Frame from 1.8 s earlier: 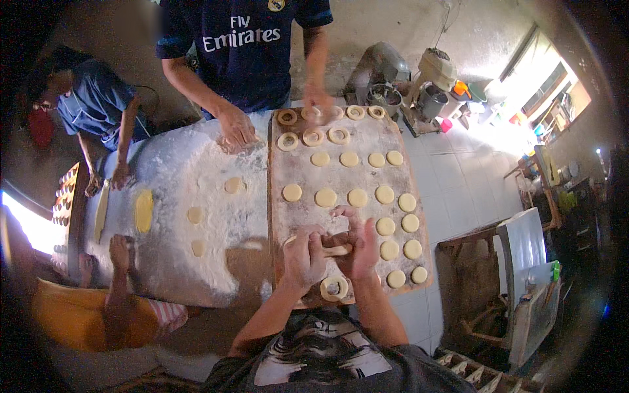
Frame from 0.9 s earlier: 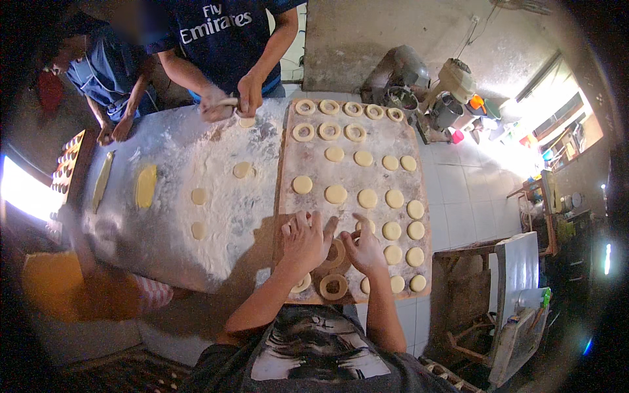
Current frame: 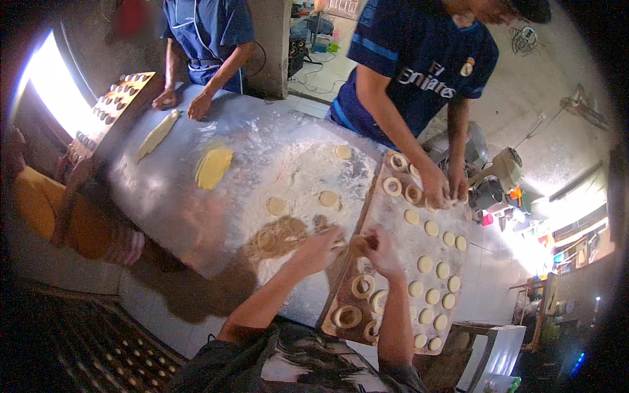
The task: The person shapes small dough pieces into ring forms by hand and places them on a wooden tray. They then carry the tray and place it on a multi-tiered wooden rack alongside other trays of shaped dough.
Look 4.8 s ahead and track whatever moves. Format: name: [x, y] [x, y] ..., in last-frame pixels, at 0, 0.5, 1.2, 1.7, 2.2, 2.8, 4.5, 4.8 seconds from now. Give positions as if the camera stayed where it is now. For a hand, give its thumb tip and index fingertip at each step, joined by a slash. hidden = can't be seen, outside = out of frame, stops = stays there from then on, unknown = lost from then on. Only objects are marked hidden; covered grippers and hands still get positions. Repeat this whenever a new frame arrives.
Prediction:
small dough piece: [336, 243] [279, 261] [279, 261] [279, 261] [279, 261] [279, 261] [268, 260] [284, 259]
small dough piece: [360, 243] [293, 226] [291, 227] [327, 245] [380, 263] [379, 236] [369, 255] [369, 255]
left hand: [344, 250]/[344, 233] [282, 241]/[278, 231] [285, 228]/[287, 212] [329, 239]/[328, 227] [377, 256]/[378, 253] [377, 229]/[367, 218] [270, 256]/[259, 234] [285, 250]/[287, 240]
right hand: [358, 243]/[363, 233] [299, 230]/[305, 219] [296, 236]/[299, 218] [345, 240]/[342, 225] [406, 260]/[393, 238] [386, 229]/[398, 220] [277, 259]/[274, 238] [295, 260]/[304, 225]

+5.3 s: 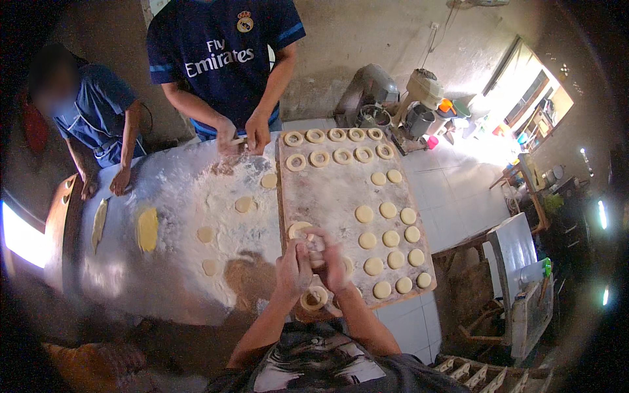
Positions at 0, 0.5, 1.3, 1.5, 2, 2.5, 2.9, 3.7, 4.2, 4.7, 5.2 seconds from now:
small dough piece: [316, 253] [349, 242] [331, 234] stops
small dough piece: [374, 265] [374, 265] [374, 265] [374, 265] [374, 265] [374, 265] [374, 265] [373, 263] [248, 243] [218, 246] [208, 241]
small dough piece: [368, 240] [368, 240] [368, 240] [368, 240] [368, 240] [368, 240] [368, 240] [370, 241] [239, 270] hidden hidden
left hand: [303, 246]/[306, 243] [332, 235]/[329, 229] [325, 241]/[310, 206] [324, 238]/[312, 207] [296, 280]/[303, 269] [288, 257]/[295, 243] [287, 255]/[295, 243] [373, 250]/[372, 239] [248, 271]/[248, 264] [223, 252]/[217, 246] [212, 244]/[205, 232]
right hand: [330, 243]/[313, 230] [351, 224]/[341, 214] [337, 228]/[345, 199] [342, 231]/[353, 203] [321, 287]/[314, 271] [319, 266]/[310, 244] [314, 269]/[310, 244] [369, 270]/[376, 264] [260, 245]/[258, 236] [230, 253]/[232, 238] [218, 247]/[215, 228]

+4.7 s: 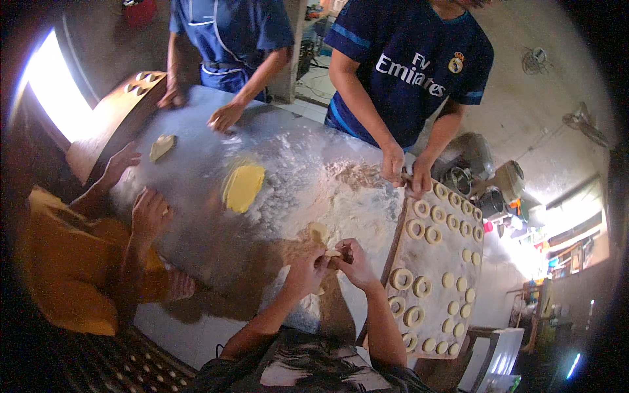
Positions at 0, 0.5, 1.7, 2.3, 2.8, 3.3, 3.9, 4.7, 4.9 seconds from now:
small dough piece: [332, 253] [335, 250] [449, 318] [436, 324] stops
small dough piece: [453, 308] [453, 308] [453, 308] [453, 308] [451, 306] [353, 266] hidden hidden hidden
small dough piece: [448, 326] [448, 326] [448, 326] [445, 326] [443, 326] [372, 256] [344, 240] [361, 281] [397, 286]
left hand: [327, 259]/[322, 249] [329, 249]/[330, 236] [444, 315]/[446, 309] [434, 306]/[434, 288] [450, 311]/[453, 303] [353, 267]/[354, 257] [342, 246]/[338, 236] [353, 252]/[354, 244] [392, 268]/[390, 269]
right hand: [331, 261]/[337, 246] [333, 255]/[336, 234] [457, 314]/[452, 301] [441, 315]/[461, 301] [441, 326]/[446, 324] [376, 261]/[376, 251] [343, 246]/[349, 233] [383, 261]/[372, 241] [411, 271]/[401, 252]

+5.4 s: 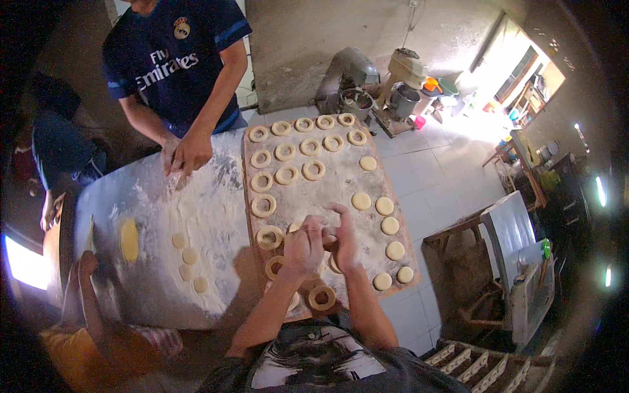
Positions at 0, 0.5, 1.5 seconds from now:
small dough piece: [328, 238] [334, 218] [335, 229]
left hand: [315, 221]/[317, 222] [332, 205]/[315, 188] [366, 301]/[369, 291]
right hand: [338, 217]/[323, 204] [343, 202]/[352, 191] [379, 283]/[383, 273]

